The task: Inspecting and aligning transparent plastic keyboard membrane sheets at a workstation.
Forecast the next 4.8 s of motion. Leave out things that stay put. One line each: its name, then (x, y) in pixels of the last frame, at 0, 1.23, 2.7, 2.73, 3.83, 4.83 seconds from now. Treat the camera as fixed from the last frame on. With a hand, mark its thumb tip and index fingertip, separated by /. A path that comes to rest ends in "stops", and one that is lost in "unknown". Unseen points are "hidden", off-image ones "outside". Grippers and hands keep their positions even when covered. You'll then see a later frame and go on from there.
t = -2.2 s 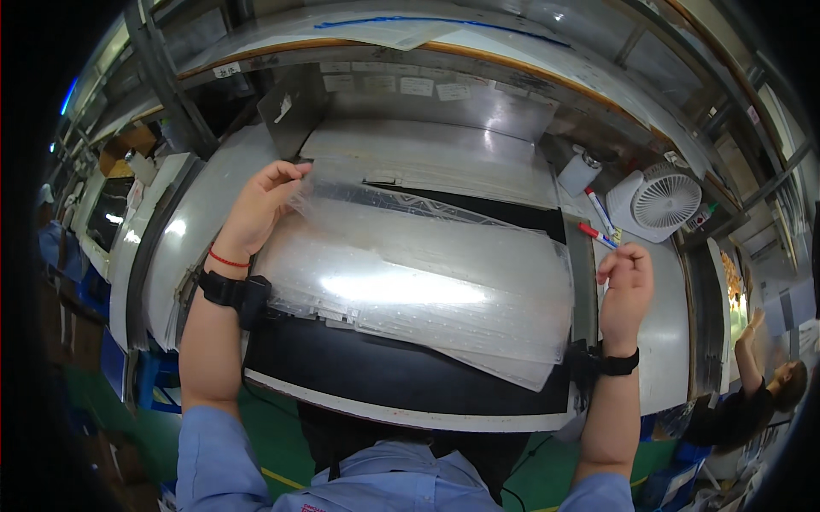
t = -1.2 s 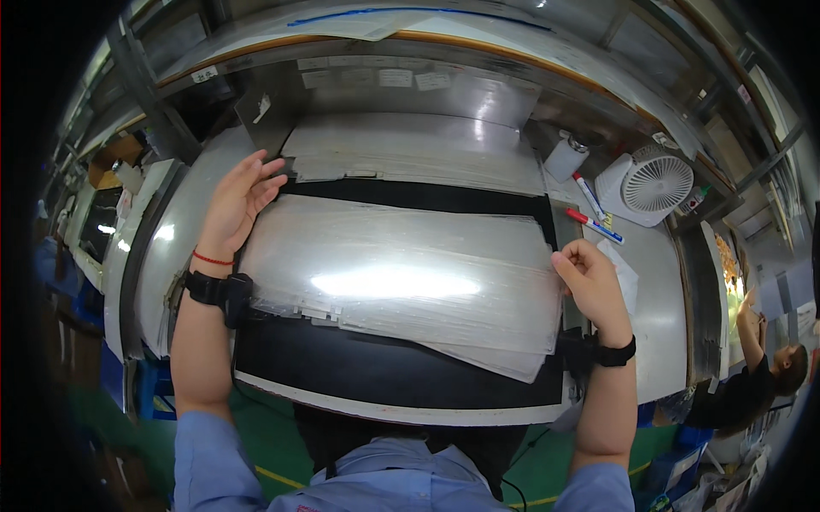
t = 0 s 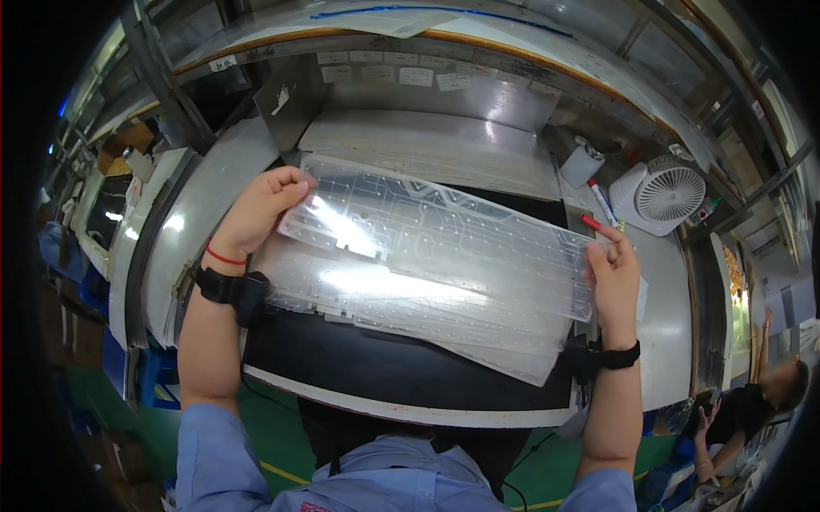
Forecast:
transparent keyboard membrane sheet: (438, 237) (486, 281) (484, 268) (484, 265) (471, 253) (492, 298)
left hand: (306, 184)/(315, 188) (379, 291)/(385, 269) (372, 259)/(380, 248) (371, 254)/(378, 243) (347, 260)/(368, 256) (368, 318)/(385, 321)
right hand: (592, 242)/(592, 239) (464, 359)/(455, 314) (492, 323)/(496, 310) (495, 321)/(498, 311) (527, 308)/(506, 284) (477, 328)/(483, 298)

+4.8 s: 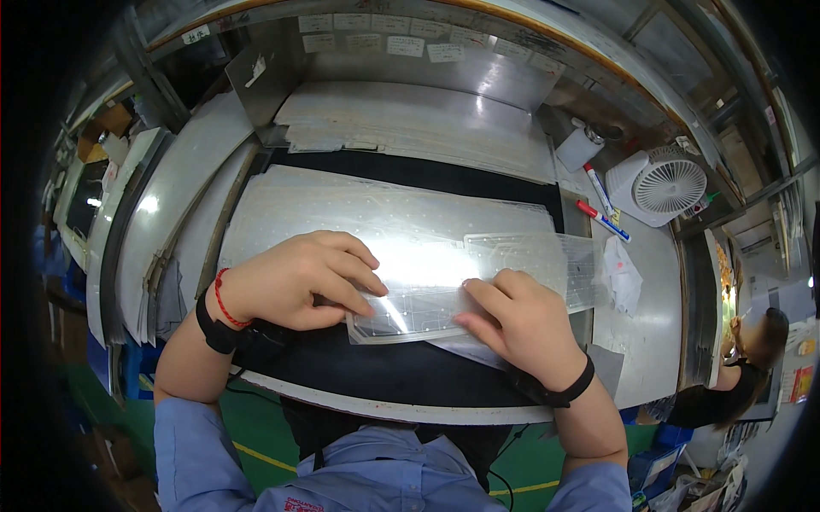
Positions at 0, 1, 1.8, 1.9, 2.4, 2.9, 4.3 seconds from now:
transparent keyboard membrane sheet: (480, 287) (480, 286) (476, 280) (458, 267) (420, 176) (417, 123) hidden
transparent keyboard membrane sheet: hidden hidden hidden hidden hidden (395, 249) (493, 326)
left hand: (345, 311)/(364, 314) (344, 310)/(365, 314) (349, 279)/(374, 274) (340, 250)/(362, 243) (273, 150)/(288, 147) (251, 130)/(264, 120) (370, 359)/(394, 363)
right hand: (465, 321)/(471, 288) (462, 323)/(473, 288) (494, 297)/(508, 281) (547, 277)/(559, 269) (588, 248)/(592, 239) (544, 287)/(552, 266) (479, 369)/(487, 348)

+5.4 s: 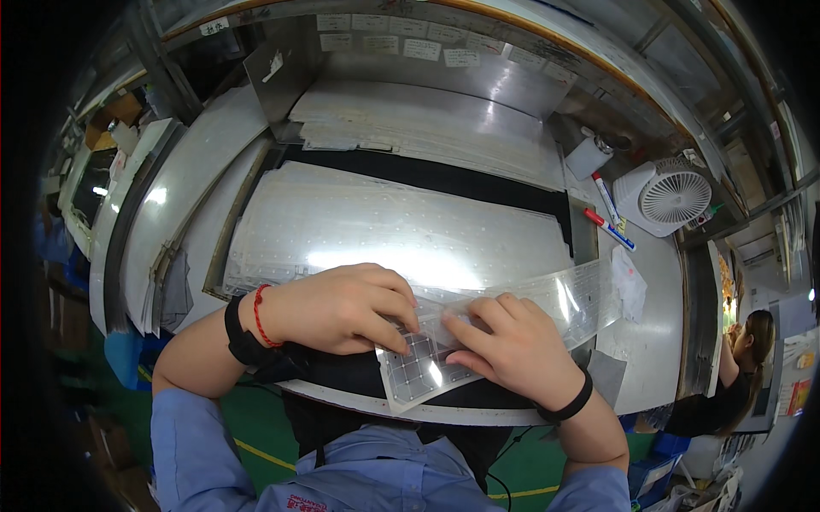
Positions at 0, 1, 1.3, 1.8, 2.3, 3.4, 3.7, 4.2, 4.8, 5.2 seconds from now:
right hand: (457, 361)/(457, 324) (455, 369)/(445, 317) (476, 348)/(478, 321) (458, 363)/(455, 327) (479, 349)/(483, 329) (457, 360)/(460, 329) (455, 361)/(456, 327) (456, 359)/(460, 329) (462, 358)/(472, 332) (491, 334)/(510, 330)

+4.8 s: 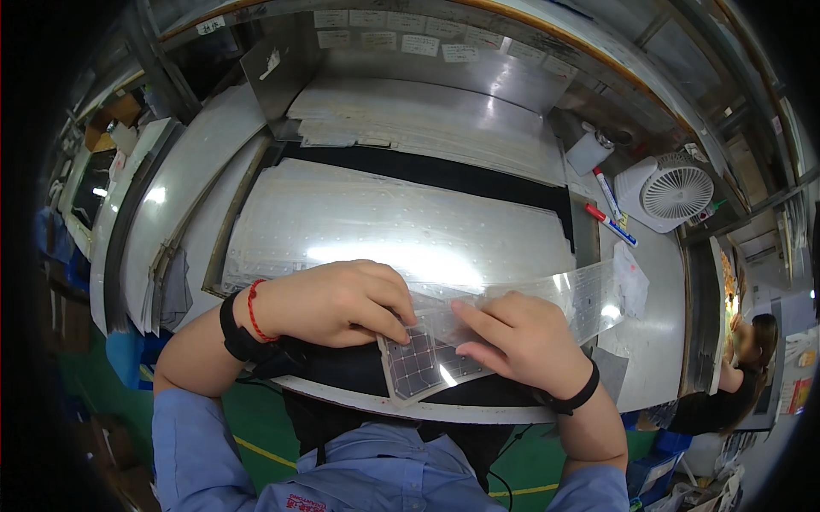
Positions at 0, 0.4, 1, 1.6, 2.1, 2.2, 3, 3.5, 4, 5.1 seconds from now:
left hand: (379, 339)/(403, 340) (382, 331)/(404, 331) (379, 330)/(404, 329) (377, 327)/(403, 323) (377, 329)/(402, 323) (378, 327)/(403, 323) (373, 328)/(398, 327) (372, 329)/(395, 324) (365, 327)/(391, 329) (362, 323)/(390, 328)
right hand: (462, 355)/(472, 329) (491, 331)/(510, 327) (469, 391)/(463, 340) (472, 397)/(475, 363) (477, 405)/(498, 374) (471, 387)/(496, 362) (473, 388)/(464, 333) (477, 417)/(484, 400) (471, 393)/(478, 366) (462, 413)/(493, 392)

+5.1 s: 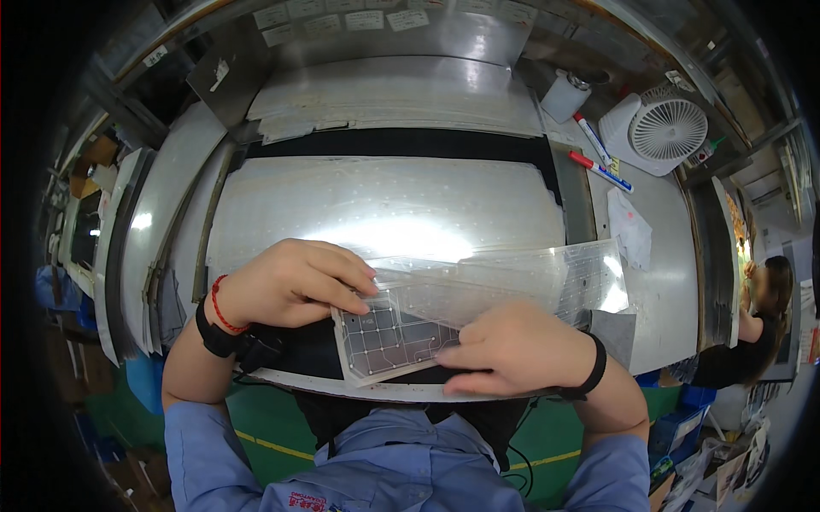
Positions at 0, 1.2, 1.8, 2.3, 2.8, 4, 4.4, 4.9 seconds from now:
transparent keyboard membrane sheet: (480, 303) (485, 307) (417, 218) (399, 181) (375, 102) (385, 92) hidden hidden
transparent keyboard membrane sheet: hidden hidden hidden hidden (390, 214) (404, 208) (394, 208) (422, 197)
left hand: (336, 309)/(362, 311) (343, 304)/(366, 302) (273, 163)/(285, 154) (240, 149)/(251, 141) (223, 137)/(236, 123) (256, 149)/(266, 137) (250, 148)/(257, 135) (266, 161)/(272, 146)
right hand: (451, 393)/(484, 367) (478, 379)/(470, 351) (686, 185)/(683, 179) (583, 174)/(574, 169) (546, 196)/(547, 169) (595, 179)/(591, 165) (582, 178)/(580, 174) (614, 175)/(608, 175)

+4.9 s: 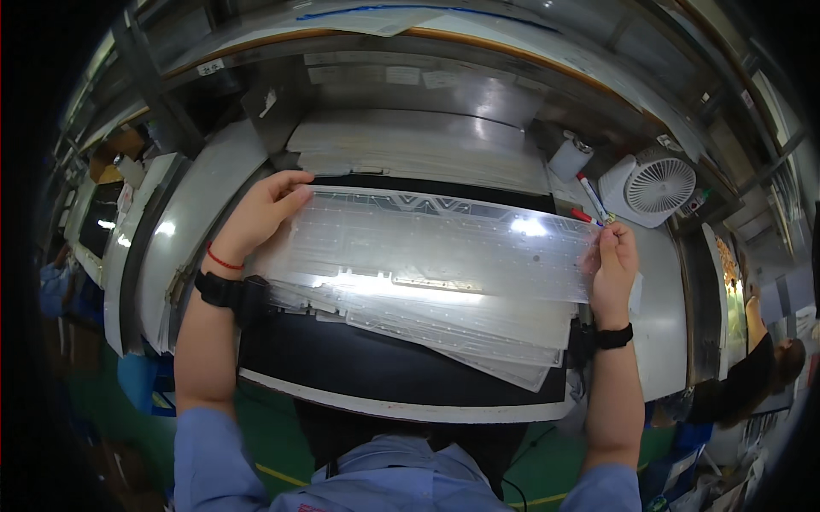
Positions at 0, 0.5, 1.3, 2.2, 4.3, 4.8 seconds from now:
transparent keyboard membrane sheet: (442, 243) (434, 257) (466, 264) (470, 277) (475, 281) (475, 281)
left hand: (307, 193)/(312, 180) (286, 179)/(306, 171) (349, 274)/(367, 247) (392, 315)/(412, 292) unknown
right hand: (609, 229)/(603, 230) (588, 240)/(578, 228) (566, 269)/(572, 222) (469, 340)/(463, 318) (454, 357)/(449, 323) (455, 356)/(453, 322)

